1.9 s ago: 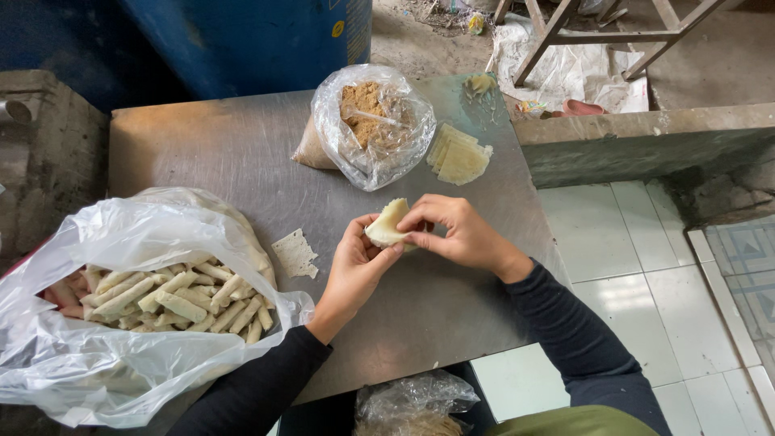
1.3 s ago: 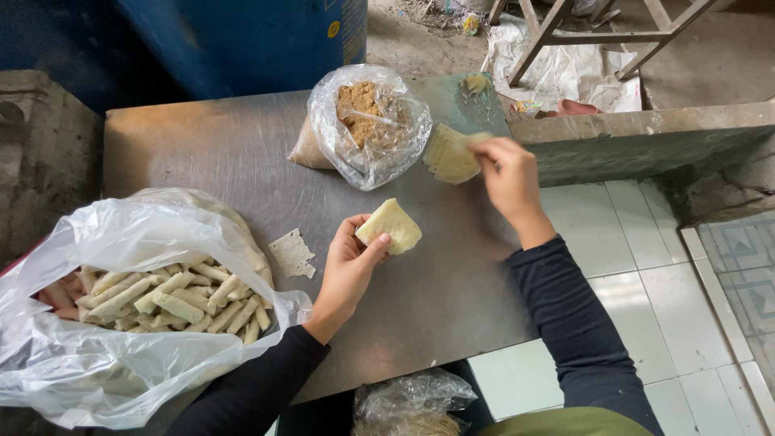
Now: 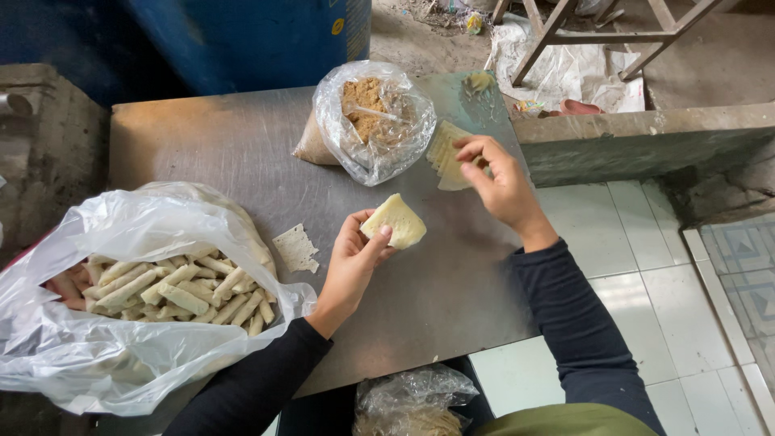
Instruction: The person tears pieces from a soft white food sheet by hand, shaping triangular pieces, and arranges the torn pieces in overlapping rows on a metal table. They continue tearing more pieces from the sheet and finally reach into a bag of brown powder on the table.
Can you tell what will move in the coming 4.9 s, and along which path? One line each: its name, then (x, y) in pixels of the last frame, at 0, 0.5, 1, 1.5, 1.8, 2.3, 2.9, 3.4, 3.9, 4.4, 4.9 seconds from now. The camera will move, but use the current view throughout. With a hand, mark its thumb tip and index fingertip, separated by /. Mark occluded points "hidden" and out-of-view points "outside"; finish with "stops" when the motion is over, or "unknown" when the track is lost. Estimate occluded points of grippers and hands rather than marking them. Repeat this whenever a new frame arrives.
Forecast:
thin pale wrapper sheet: hidden (395, 225) (396, 225) (463, 161) (463, 165) (465, 169) (466, 171) (463, 168) (465, 166) stops
left hand: (384, 229)/(382, 215) (397, 239)/(385, 211) (389, 228)/(381, 214) stops
right hand: (461, 172)/(459, 164) (412, 230)/(404, 221) (412, 225)/(406, 221) (485, 154)/(476, 148) (480, 178)/(469, 174) (478, 183)/(470, 178) (464, 149)/(463, 142) (463, 141)/(464, 136) (440, 178)/(449, 165) (402, 232)/(399, 224) (405, 223)/(402, 220)

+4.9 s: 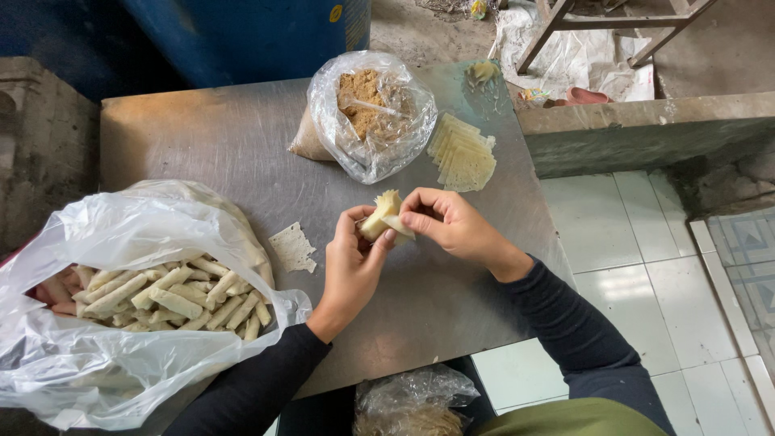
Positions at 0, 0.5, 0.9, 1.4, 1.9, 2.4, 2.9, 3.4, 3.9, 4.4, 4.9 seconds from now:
stack of pale wrapper sheets: (381, 214) (388, 220) (391, 221) (393, 222) (402, 222) (393, 221) (396, 220) (401, 224) stops
thin pale wrapper sheet: (400, 225) (433, 195) (513, 151) (474, 167) (473, 172) (473, 172) (473, 172) (473, 172) hidden hidden hidden
thin pale wrapper sheet: hidden hidden hidden hidden hidden hidden (402, 240) (420, 219) (473, 173) stops
left hand: (390, 230)/(376, 211) (386, 229)/(373, 214) (387, 229)/(375, 215) (388, 230)/(378, 216) (388, 237)/(386, 214) (397, 239)/(389, 216) stops
right hand: (403, 225)/(401, 223) (445, 191)/(437, 189) (509, 143)/(506, 138) (477, 183)/(464, 175) (467, 180)/(461, 169) (413, 249)/(411, 234) (417, 244)/(412, 237) (431, 217)/(428, 214) (483, 187)/(474, 183) (488, 186)/(479, 182) (447, 225)/(447, 192)

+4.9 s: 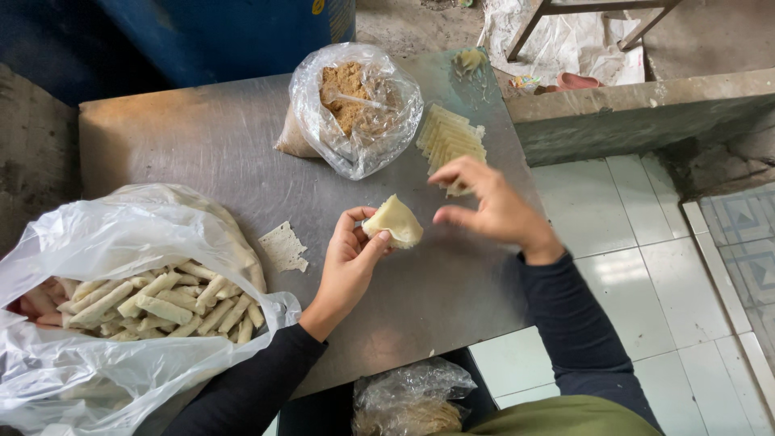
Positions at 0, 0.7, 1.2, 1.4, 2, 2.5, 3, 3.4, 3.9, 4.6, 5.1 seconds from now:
stack of pale wrapper sheets: (394, 222) (395, 223) (395, 223) (397, 223) (393, 226) (390, 222) (387, 225) (399, 241) stops
thin pale wrapper sheet: hidden (474, 161) (468, 176) (466, 179) (474, 183) (474, 183) (474, 183) (474, 183) (474, 183) hidden hidden
thin pale wrapper sheet: hidden hidden hidden hidden hidden hidden hidden (420, 258) (458, 207) (472, 190) (471, 192)
left hand: (385, 233)/(379, 214) (386, 230)/(380, 215) (386, 230)/(380, 215) (386, 232)/(381, 214) (401, 251)/(387, 217) (374, 230)/(379, 208) (399, 242)/(387, 215) (404, 256)/(399, 230) (390, 241)/(386, 235) (380, 238)/(375, 233) (381, 238)/(378, 232)
right hand: (436, 219)/(434, 186) (493, 157)/(488, 155) (483, 188)/(471, 186) (474, 201)/(464, 188) (414, 240)/(408, 237) (415, 250)/(409, 222) (409, 260)/(407, 237) (423, 261)/(425, 248) (467, 199)/(462, 193) (486, 205)/(471, 195) (478, 207)/(466, 197)

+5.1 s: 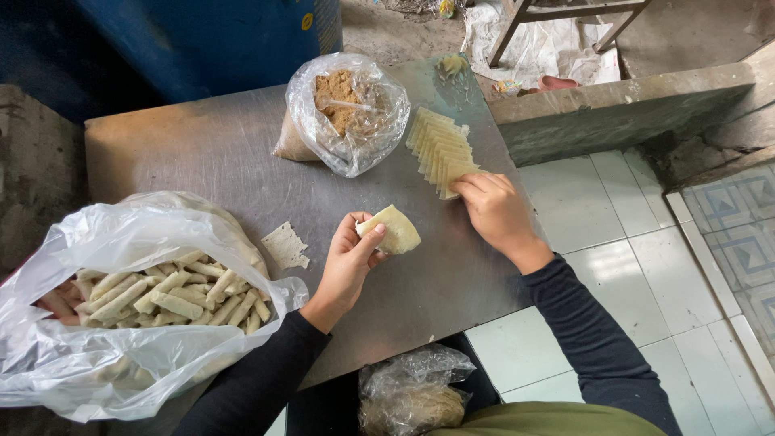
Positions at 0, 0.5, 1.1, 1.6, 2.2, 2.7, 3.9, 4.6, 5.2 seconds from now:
thin pale wrapper sheet: hidden hidden (394, 243) (477, 176) (463, 185) (462, 187) (462, 187) hidden hidden
thin pale wrapper sheet: hidden hidden hidden hidden hidden hidden (398, 244) (475, 170) (465, 187)
left hand: (378, 227)/(375, 222) (400, 248)/(392, 219) (395, 242)/(387, 233) (378, 226)/(370, 222) (380, 226)/(373, 223) (379, 230)/(379, 220) (397, 247)/(385, 233) (386, 232)/(378, 223) (388, 231)/(386, 209)
right hand: (465, 194)/(454, 186) (413, 250)/(413, 242) (403, 255)/(405, 244) (484, 171)/(476, 165) (472, 201)/(460, 192) (448, 220)/(444, 197) (405, 265)/(409, 238) (486, 178)/(479, 168) (472, 204)/(463, 195)

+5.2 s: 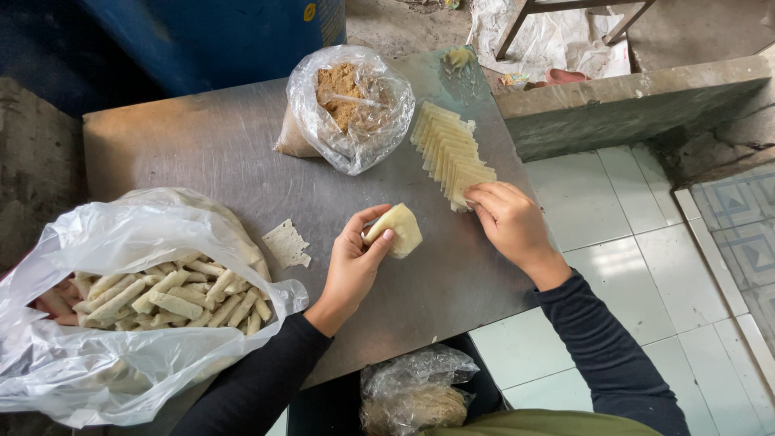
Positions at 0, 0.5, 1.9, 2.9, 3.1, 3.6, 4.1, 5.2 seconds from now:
stack of pale wrapper sheets: (396, 230) (396, 231) (401, 233) (399, 239) (398, 232) (399, 232) (409, 240) (406, 244)
thin pale wrapper sheet: hidden hidden hidden (498, 184) (471, 195) (474, 200) (477, 201) hidden
left hand: (391, 231)/(389, 208) (390, 231)/(389, 208) (405, 258)/(396, 209) (390, 238)/(390, 212) (383, 236)/(392, 214) (383, 237)/(391, 211) (407, 264)/(398, 208) (402, 246)/(398, 214)
right hand: (478, 204)/(469, 195) (476, 204)/(472, 194) (416, 263)/(416, 243) (494, 183)/(491, 178) (493, 199)/(478, 187) (483, 217)/(470, 204) (431, 262)/(430, 237) (506, 196)/(495, 185)

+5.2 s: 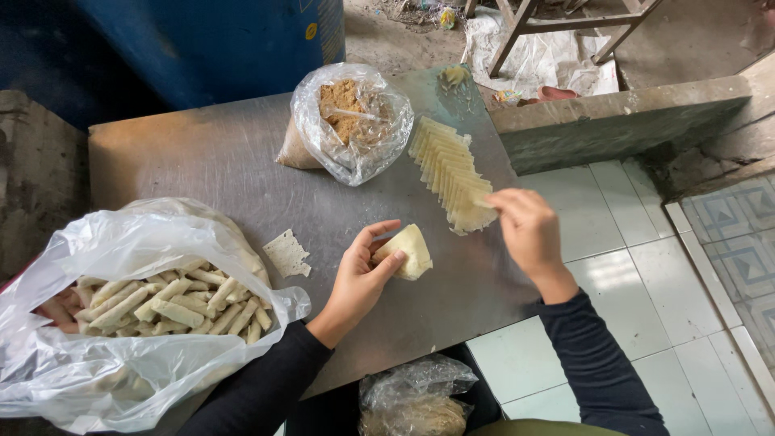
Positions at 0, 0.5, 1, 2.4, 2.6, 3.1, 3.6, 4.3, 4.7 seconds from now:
stack of pale wrapper sheets: (406, 252) (408, 251) (408, 248) (409, 253) (410, 254) (417, 254) (410, 257) (415, 261) (418, 261)
thin pale wrapper sheet: hidden hidden hidden hidden hidden hidden (416, 256) (450, 247) (425, 254)
left hand: (402, 254)/(398, 223) (404, 254)/(401, 223) (415, 277)/(403, 220) (402, 253)/(402, 227) (403, 254)/(403, 227) (416, 277)/(411, 225) (417, 274)/(405, 225) (411, 262)/(413, 232) (413, 269)/(417, 235)
right hand: (502, 206)/(491, 196) (486, 224)/(475, 214) (425, 272)/(420, 254) (491, 229)/(477, 222) (489, 232)/(477, 224) (433, 282)/(433, 258) (435, 265)/(431, 261) (457, 252)/(454, 248) (436, 251)/(440, 231)

